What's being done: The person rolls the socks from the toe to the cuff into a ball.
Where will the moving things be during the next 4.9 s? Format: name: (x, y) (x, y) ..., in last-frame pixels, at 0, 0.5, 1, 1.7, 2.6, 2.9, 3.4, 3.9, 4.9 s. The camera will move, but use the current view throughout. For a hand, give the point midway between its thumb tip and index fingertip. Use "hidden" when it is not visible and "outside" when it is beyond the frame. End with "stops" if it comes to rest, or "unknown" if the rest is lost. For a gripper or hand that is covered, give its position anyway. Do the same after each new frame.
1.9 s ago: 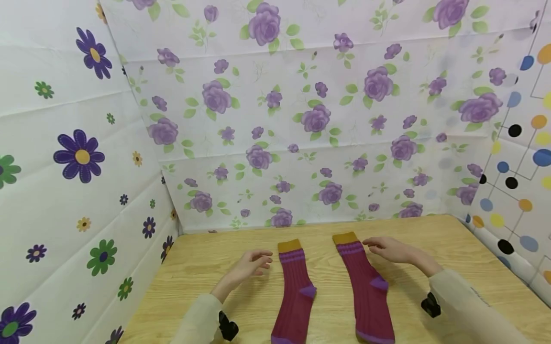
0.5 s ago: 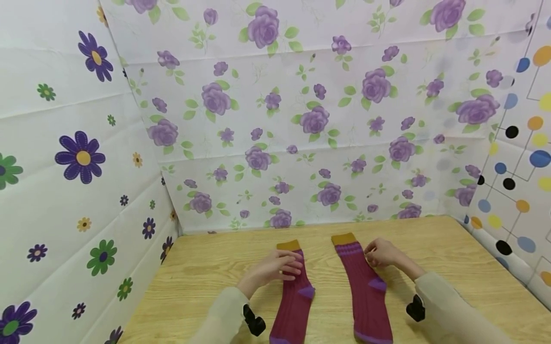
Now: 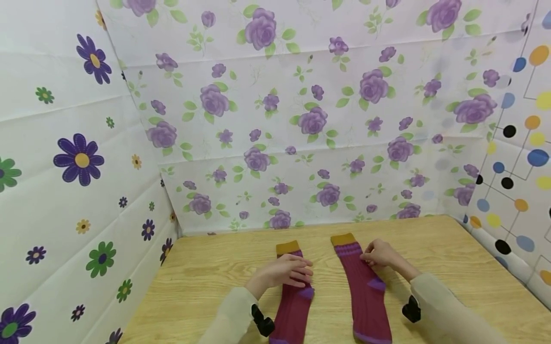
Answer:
maroon sock with mustard cuff: (363, 286) (363, 286) (363, 284) (360, 284) (351, 278) (350, 277) (343, 275) (337, 274) (318, 279)
left hand: (306, 261) (315, 263) (323, 265) (332, 265) (339, 274) (342, 282) (336, 284) (331, 287) (304, 292)
right hand: (357, 255) (354, 253) (348, 253) (345, 242) (344, 233) (344, 231) (342, 229) (335, 229) (320, 231)

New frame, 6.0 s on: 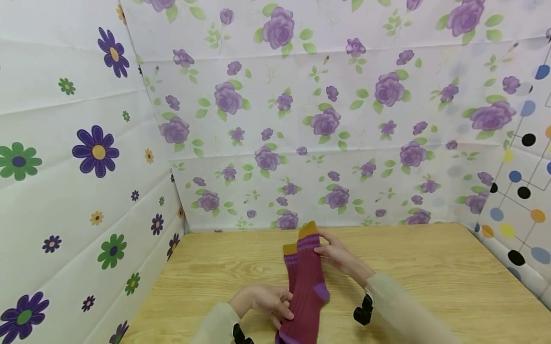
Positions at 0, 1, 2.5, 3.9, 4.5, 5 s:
maroon sock with mustard cuff: (292, 273) hidden hidden hidden hidden (305, 295)
left hand: (294, 311) (277, 315) (283, 320) (300, 315) (298, 333) (294, 337)
right hand: (310, 238) (300, 245) (306, 264) (301, 293) (298, 313) (302, 326)

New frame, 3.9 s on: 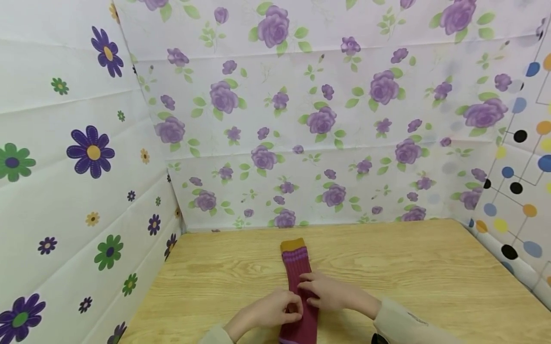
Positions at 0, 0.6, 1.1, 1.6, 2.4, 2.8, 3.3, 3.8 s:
left hand: (298, 313) (296, 330) (292, 334) (290, 327) (290, 334) (290, 334) (291, 332) (292, 324)
right hand: (299, 290) (296, 310) (299, 323) (295, 333) (298, 334) (294, 332) (297, 337) (301, 330)

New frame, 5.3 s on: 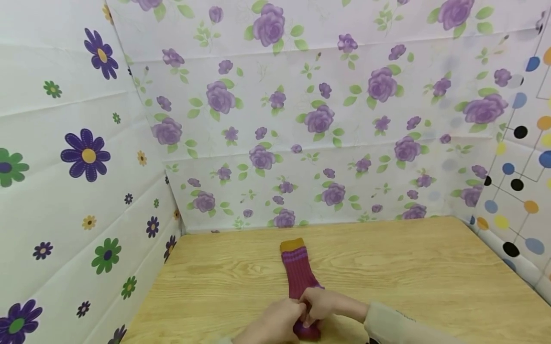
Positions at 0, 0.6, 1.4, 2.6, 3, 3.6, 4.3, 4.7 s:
left hand: (299, 329) (296, 327) (298, 320) (295, 308) (298, 309) (301, 316) (298, 312) (297, 310)
right hand: (299, 319) (300, 316) (300, 317) (302, 314) (301, 312) (302, 310) stops

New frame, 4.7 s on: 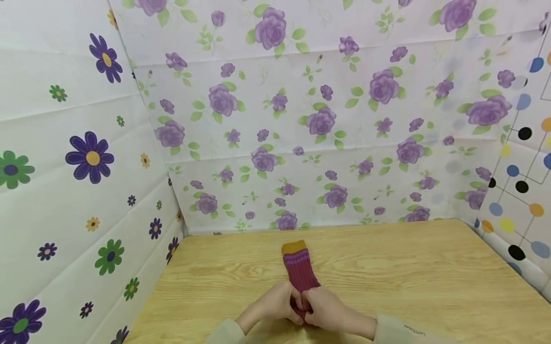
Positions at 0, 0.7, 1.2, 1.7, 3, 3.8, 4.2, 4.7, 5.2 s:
left hand: (299, 313) (300, 306) (302, 307) (302, 307) (300, 305) (304, 304) (303, 301) (303, 294) (299, 293)
right hand: (303, 309) (299, 311) (305, 310) (310, 309) (309, 303) (310, 300) (309, 296) (306, 298) (302, 296)

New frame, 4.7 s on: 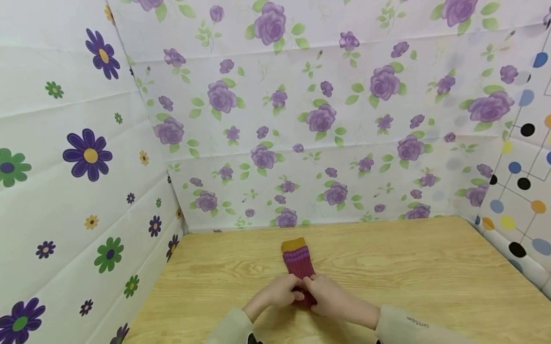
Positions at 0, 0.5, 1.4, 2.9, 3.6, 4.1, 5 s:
left hand: (303, 292) (299, 290) (301, 295) (302, 289) (301, 283) (299, 278) (299, 279)
right hand: (306, 296) (302, 294) (304, 296) (308, 287) (307, 288) (307, 284) (312, 285)

